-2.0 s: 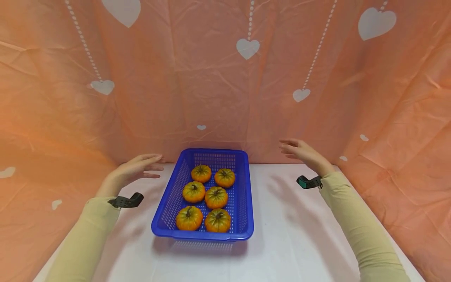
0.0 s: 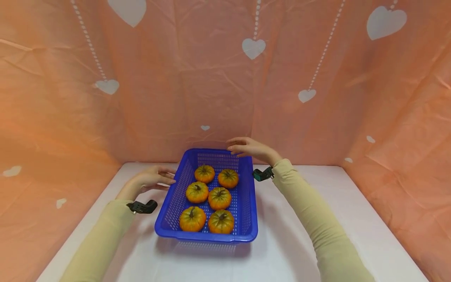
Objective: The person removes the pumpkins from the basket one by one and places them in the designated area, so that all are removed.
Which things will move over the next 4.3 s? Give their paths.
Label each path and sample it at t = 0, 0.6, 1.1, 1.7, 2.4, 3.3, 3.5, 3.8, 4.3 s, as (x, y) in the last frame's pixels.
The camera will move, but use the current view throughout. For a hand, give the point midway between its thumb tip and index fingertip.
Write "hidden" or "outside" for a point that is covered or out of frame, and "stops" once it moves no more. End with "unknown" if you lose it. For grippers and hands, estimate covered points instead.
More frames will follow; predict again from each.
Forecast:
right hand: (226, 145) (221, 154) (218, 159) (216, 164) (219, 168) (218, 173) stops

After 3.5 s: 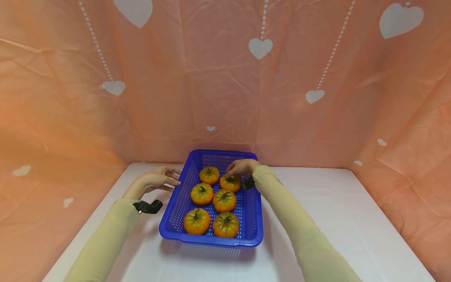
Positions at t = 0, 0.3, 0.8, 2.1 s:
small orange pumpkin: (230, 183) (230, 183) (229, 182) (245, 158)
right hand: (223, 176) (223, 176) (223, 177) (239, 152)

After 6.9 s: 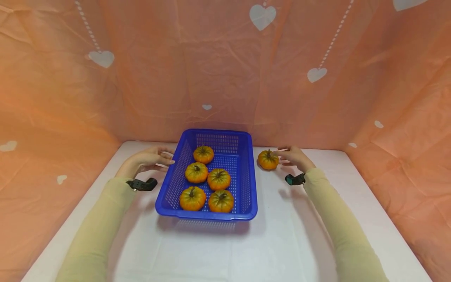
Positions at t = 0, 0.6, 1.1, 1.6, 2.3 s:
right hand: (273, 151) (275, 136) (263, 129) (245, 129) (222, 141)

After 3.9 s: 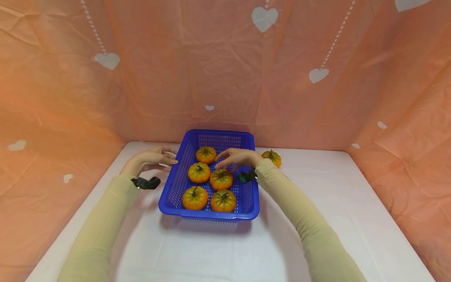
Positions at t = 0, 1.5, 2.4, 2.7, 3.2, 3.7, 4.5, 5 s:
small orange pumpkin: (221, 179) (221, 180) (224, 170) (228, 160) (239, 151) (257, 144) (283, 143) (289, 148)
right hand: (213, 165) (214, 174) (218, 164) (222, 154) (233, 144) (252, 137) (278, 136) (285, 143)

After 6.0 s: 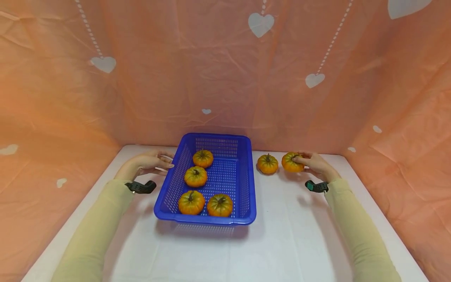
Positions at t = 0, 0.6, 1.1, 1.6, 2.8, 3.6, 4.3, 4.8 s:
right hand: (290, 157) (292, 159) (290, 159) (288, 159) (298, 144) (266, 133) (227, 151) (211, 165)

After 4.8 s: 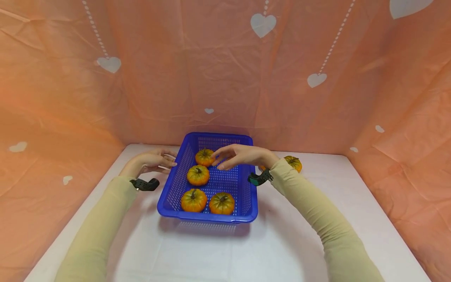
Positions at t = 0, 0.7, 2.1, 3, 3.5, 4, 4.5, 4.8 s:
small orange pumpkin: (222, 204) (222, 204) (223, 205) (224, 205) (223, 199) (224, 183) (235, 166) (246, 160)
right hand: (213, 164) (207, 186) (213, 202) (215, 201) (215, 192) (220, 175) (234, 158) (245, 153)

